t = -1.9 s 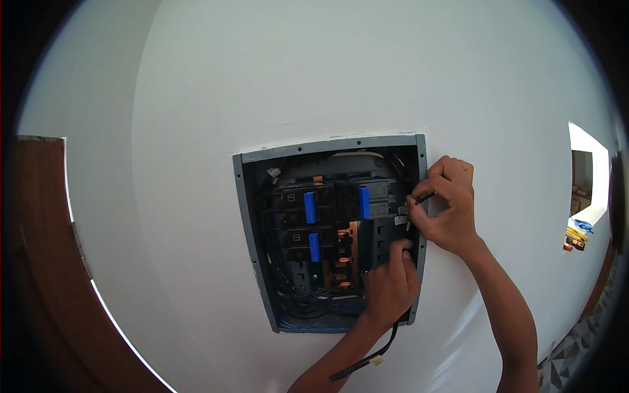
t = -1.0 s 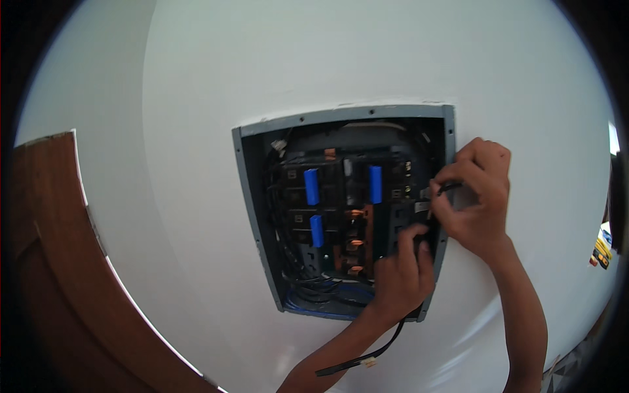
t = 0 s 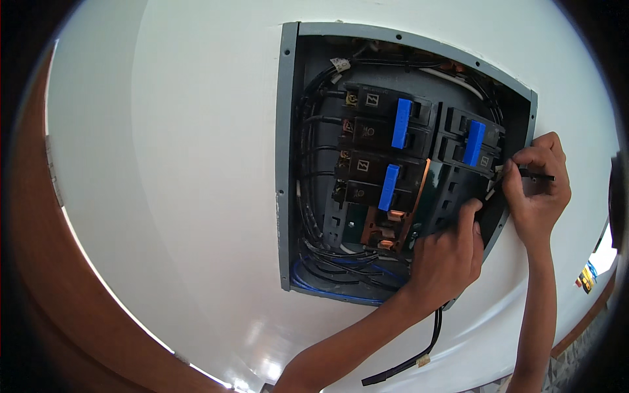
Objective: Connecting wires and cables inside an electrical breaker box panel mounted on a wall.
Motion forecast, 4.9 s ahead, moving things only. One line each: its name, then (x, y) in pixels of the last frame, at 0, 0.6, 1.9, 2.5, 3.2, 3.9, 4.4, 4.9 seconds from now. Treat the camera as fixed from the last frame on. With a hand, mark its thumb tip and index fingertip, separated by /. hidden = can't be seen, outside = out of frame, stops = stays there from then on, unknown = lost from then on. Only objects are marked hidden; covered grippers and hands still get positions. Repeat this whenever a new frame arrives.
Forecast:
black wire pair with white label: (524, 174) (522, 171) (508, 184) (508, 184) (509, 182) (487, 203) (485, 204) (457, 200)
left hand: (474, 229)/(474, 203) (471, 229)/(470, 203) (466, 229)/(461, 200) (475, 219)/(471, 202) (496, 196)/(494, 168) (479, 204)/(479, 188) (490, 209)/(484, 194) (476, 196)/(465, 193)
right hand: (510, 168)/(517, 164) (506, 165)/(513, 161) (541, 158)/(527, 120) (518, 128)/(498, 96) (537, 130)/(525, 104) (539, 137)/(529, 111) (530, 145)/(526, 124) (517, 186)/(520, 163)

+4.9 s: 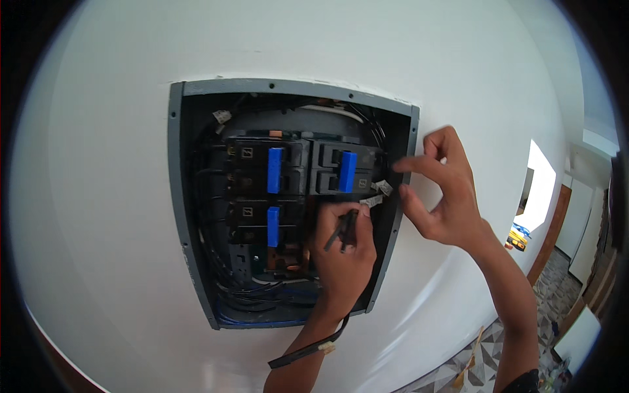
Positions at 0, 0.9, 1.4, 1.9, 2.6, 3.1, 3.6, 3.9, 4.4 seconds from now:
black wire pair with white label: (349, 218) (347, 218) (337, 216) (339, 212) (342, 208) (346, 213) (370, 197) (386, 191) (392, 191)
left hand: (369, 209)/(358, 208) (368, 209)/(356, 207) (361, 209)/(352, 207) (363, 205)/(352, 205) (365, 208)/(357, 207) (367, 208)/(359, 207) (359, 207)/(354, 197) (316, 272)/(345, 223) (349, 366)/(320, 304)
right hand: (409, 192)/(408, 171) (398, 194)/(398, 183) (402, 196)/(400, 186) (402, 186)/(401, 178) (405, 182)/(407, 174) (409, 189)/(406, 179) (399, 187)/(399, 174) stops

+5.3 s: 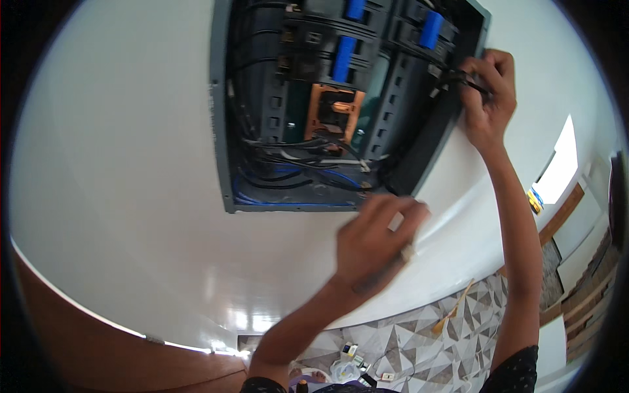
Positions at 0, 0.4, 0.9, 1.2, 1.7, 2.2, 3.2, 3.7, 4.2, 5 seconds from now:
black wire pair with white label: (460, 78) (460, 82) (460, 82) (460, 82) (460, 82) (460, 82) (460, 82) (460, 82) (458, 114) (414, 70)
black cable with yellowish tape tag: (405, 254) (300, 168) (292, 175) (313, 167) (383, 213) stops
plain black cable: hidden hidden (356, 205) (341, 202) (410, 232) (367, 234) (443, 235) (446, 234) (456, 238) (401, 254)
left hand: (409, 234)/(425, 210) (368, 164)/(356, 157) (347, 160)/(330, 155) (354, 160)/(335, 159) (364, 157)/(362, 122) (413, 130)/(398, 115) (417, 149)/(433, 115) (417, 153)/(431, 114) (422, 137)/(441, 111) (416, 127)/(403, 90)
right hand: (462, 83)/(462, 66) (471, 90)/(480, 61) (354, 211)/(364, 199) (348, 207)/(357, 195) (396, 219)/(398, 214) (368, 226)/(366, 223) (464, 235)/(436, 233) (469, 234)/(435, 240) (453, 240)/(423, 241) (379, 240)/(380, 232)

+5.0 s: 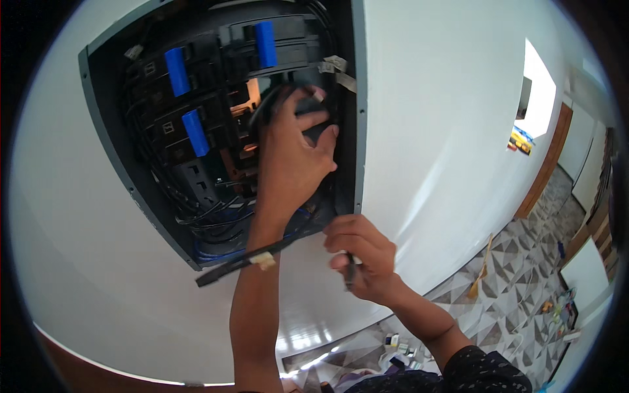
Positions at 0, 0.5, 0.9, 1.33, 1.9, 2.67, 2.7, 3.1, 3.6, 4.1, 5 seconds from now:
black wire pair with white label: (290, 86) (334, 72) stops
black cable with yellowish tape tag: (261, 256) (261, 256) (261, 256) (261, 256) (261, 256) (261, 256) (261, 256) (261, 256) (404, 291) (341, 309) (398, 295)
plain black cable: (351, 270) (278, 278) (290, 280) (387, 234) (281, 250) stops
left hand: (341, 130)/(315, 97) (321, 178)/(315, 149) (317, 173)/(317, 145) (309, 171)/(322, 139) (317, 169)/(324, 137) (317, 168)/(324, 137) (318, 168)/(324, 137) (324, 167)/(322, 138) (332, 153)/(327, 148) (326, 151)/(324, 137) (335, 143)/(324, 128)
right hand: (327, 261)/(335, 248) (285, 268)/(294, 259) (293, 272)/(301, 263) (371, 231)/(374, 223) (490, 310)/(491, 279) unknown

